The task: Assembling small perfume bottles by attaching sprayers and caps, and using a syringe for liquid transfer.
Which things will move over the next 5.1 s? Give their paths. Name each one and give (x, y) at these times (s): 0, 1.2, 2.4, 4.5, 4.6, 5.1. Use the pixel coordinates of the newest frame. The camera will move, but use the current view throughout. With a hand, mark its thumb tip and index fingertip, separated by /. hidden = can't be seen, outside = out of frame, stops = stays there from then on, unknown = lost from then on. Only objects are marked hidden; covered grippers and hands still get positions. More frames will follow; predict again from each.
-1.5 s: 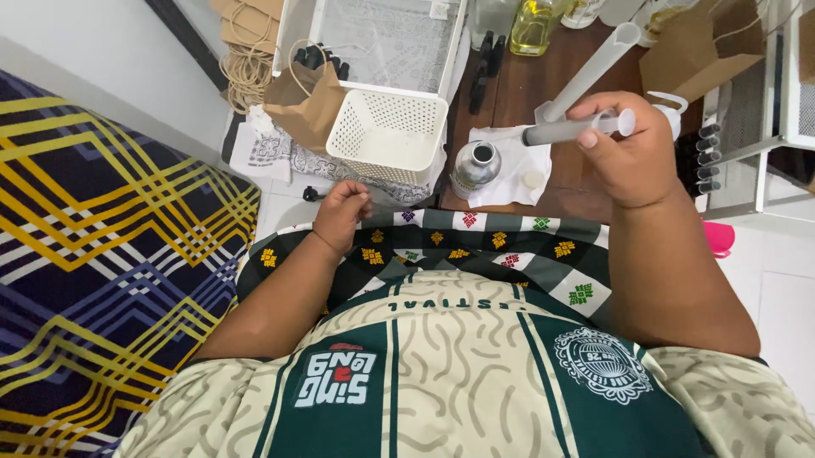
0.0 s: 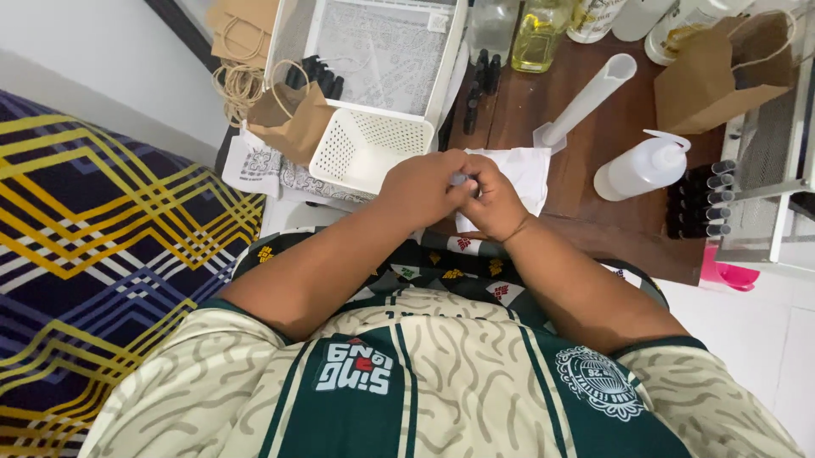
clear plastic syringe with tube: (461, 183) (470, 186) (564, 129) hidden (673, 92) (491, 190)
left hand: (468, 186)/(465, 173) (466, 178)/(461, 178) (282, 199)/(322, 192) (269, 202)/(310, 189) stops
right hand: (462, 182)/(456, 179) (443, 195)/(455, 176) (643, 128)/(561, 115) unknown

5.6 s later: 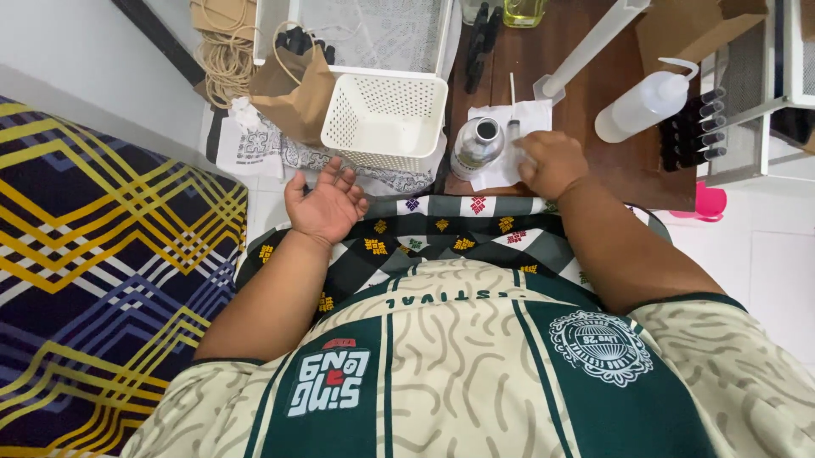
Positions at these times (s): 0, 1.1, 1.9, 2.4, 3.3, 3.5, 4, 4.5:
left hand: (296, 176)/(336, 161) (468, 167)/(463, 126) (473, 161)/(469, 127) stops
right hand: (518, 165)/(515, 147) (490, 150)/(492, 128) (489, 150)/(481, 124) (479, 140)/(492, 128) (483, 147)/(492, 124) (483, 141)/(496, 128) (483, 141)/(502, 124) (483, 144)/(482, 127)

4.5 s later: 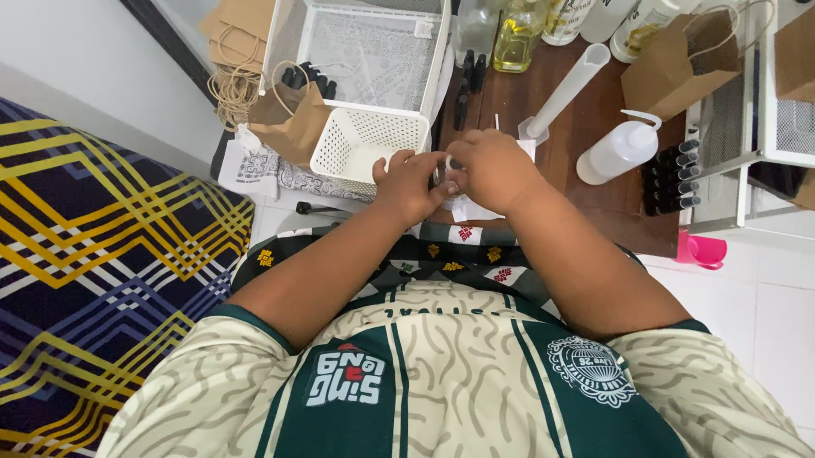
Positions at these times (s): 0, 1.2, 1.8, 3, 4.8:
white squeeze wash bottle: (618, 151) (618, 151) (618, 151) (647, 131) hidden
left hand: (449, 186)/(446, 157) (450, 183)/(448, 157) (445, 183)/(445, 154) (302, 200)/(342, 195) (283, 194)/(321, 188)
right hand: (453, 172)/(454, 156) (455, 173)/(470, 157) (451, 175)/(456, 148) (609, 138)/(675, 118) unknown

